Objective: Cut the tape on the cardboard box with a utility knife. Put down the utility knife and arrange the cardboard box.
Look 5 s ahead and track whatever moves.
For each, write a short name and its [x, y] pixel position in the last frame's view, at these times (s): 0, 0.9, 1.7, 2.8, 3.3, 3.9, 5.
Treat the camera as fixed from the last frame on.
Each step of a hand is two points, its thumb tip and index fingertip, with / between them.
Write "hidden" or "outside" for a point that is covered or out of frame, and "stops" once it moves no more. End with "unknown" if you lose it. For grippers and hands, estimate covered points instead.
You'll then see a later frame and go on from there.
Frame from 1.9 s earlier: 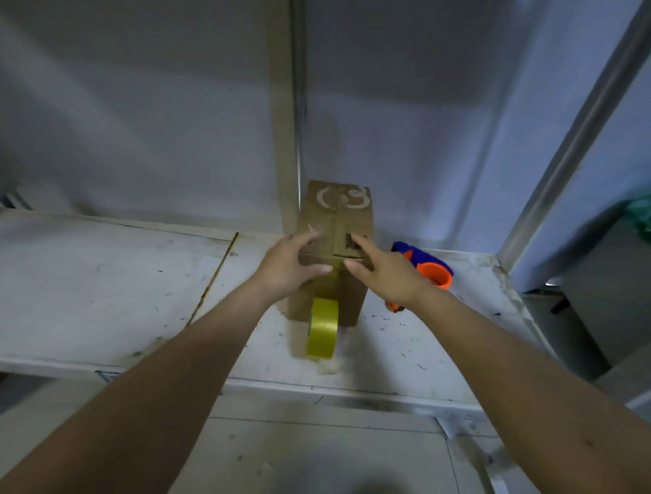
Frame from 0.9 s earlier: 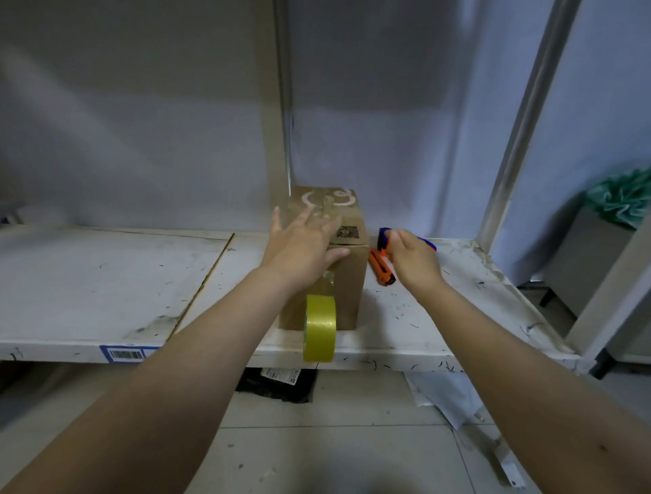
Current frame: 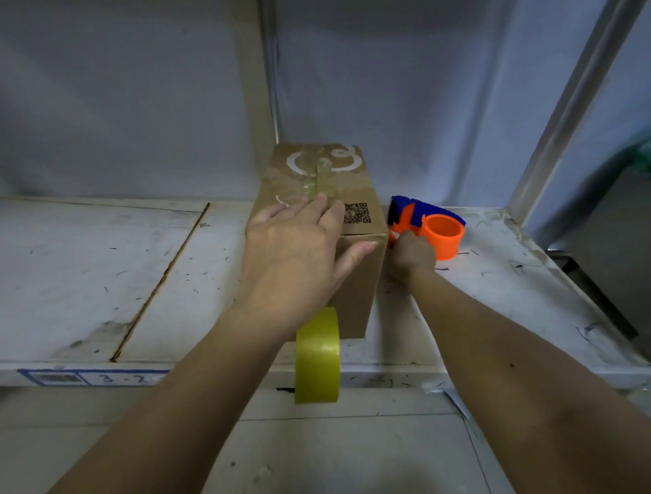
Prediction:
yellow tape roll: [317, 355] [316, 358] [314, 351] [304, 361] [151, 343] [167, 330] [181, 329]
orange utility knife: [395, 240] [433, 221] [354, 273] [430, 285] [426, 304] [416, 295] [433, 342]
left hand: [365, 237]/[327, 213] [288, 283]/[273, 295] [328, 305]/[323, 299] [321, 310]/[307, 304] [215, 306]/[212, 306] [221, 316]/[215, 298] [207, 307]/[209, 246]
right hand: [389, 244]/[400, 247] [429, 232]/[417, 226] [379, 287]/[364, 262] [444, 295]/[432, 276] [423, 290]/[429, 324] [409, 294]/[430, 307] [412, 223]/[410, 213]

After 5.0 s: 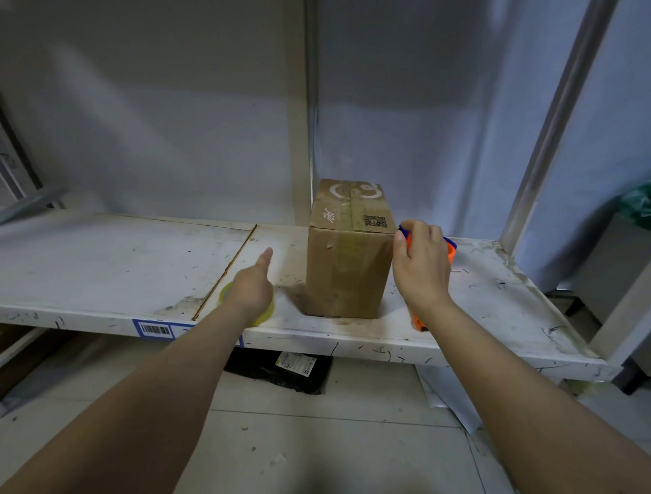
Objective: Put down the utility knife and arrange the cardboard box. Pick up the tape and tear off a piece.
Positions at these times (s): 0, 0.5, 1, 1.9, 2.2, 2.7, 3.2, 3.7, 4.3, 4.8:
brown cardboard box: [350, 249] [350, 249] [350, 249] [350, 249] [350, 249] [344, 236] [341, 223] stops
yellow tape roll: [246, 304] [246, 304] [246, 304] [246, 304] [246, 304] [246, 304] [246, 304] [241, 298] [315, 285] [343, 280]
left hand: [262, 285]/[266, 245] [349, 231]/[337, 213] [337, 289]/[328, 226] [348, 255]/[330, 225] [344, 270]/[330, 224] [335, 248]/[327, 209] [330, 235]/[327, 197] [282, 306]/[271, 276] [322, 277]/[295, 253] [352, 278]/[327, 244]
right hand: [401, 229]/[402, 225] [362, 229]/[375, 218] [345, 283]/[372, 227] [348, 283]/[373, 231] [351, 247]/[374, 230] [358, 245]/[367, 210] [358, 231]/[365, 198] [363, 258]/[371, 237] [351, 265]/[352, 252] [361, 240]/[355, 243]

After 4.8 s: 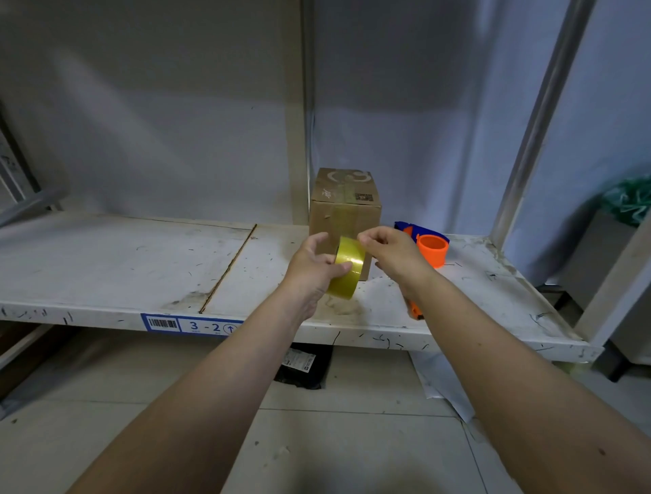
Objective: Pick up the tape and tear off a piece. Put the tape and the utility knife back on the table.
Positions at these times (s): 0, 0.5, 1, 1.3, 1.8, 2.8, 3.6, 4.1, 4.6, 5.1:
yellow tape roll: [346, 268] [349, 274] [347, 279] [355, 282] [350, 280] [350, 283] [374, 265] [437, 251] [472, 247] [464, 248]
left hand: [353, 267]/[329, 237] [355, 266]/[332, 240] [349, 257]/[338, 241] [352, 239]/[347, 234] [345, 235]/[342, 222] [347, 232]/[352, 237] [378, 251]/[362, 244] [422, 252]/[427, 244] [413, 255]/[412, 246] [412, 246]/[410, 239]
right hand: [362, 232]/[355, 235] [354, 241]/[355, 246] [355, 228]/[355, 233] [361, 225]/[360, 228] [376, 232]/[376, 229] [351, 236]/[353, 241] [399, 231]/[411, 230] [439, 253]/[440, 262] [479, 261]/[474, 249] [472, 253]/[468, 240]

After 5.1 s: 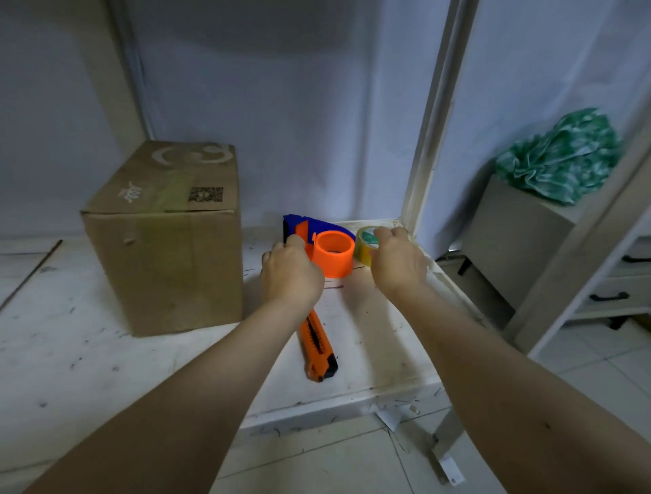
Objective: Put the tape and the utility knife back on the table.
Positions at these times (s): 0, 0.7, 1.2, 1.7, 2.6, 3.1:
orange utility knife: [315, 341] [302, 328] [289, 328] [292, 328] [284, 281] [274, 271]
left hand: [304, 258]/[302, 245] [276, 331]/[282, 326] [278, 354]/[291, 324] [286, 347]/[301, 323] [262, 318]/[280, 302] [275, 314]/[284, 294]
right hand: [385, 253]/[378, 235] [294, 339]/[321, 334] [294, 327]/[283, 338] [301, 324]/[291, 347] [293, 263]/[289, 286] [297, 257]/[303, 270]

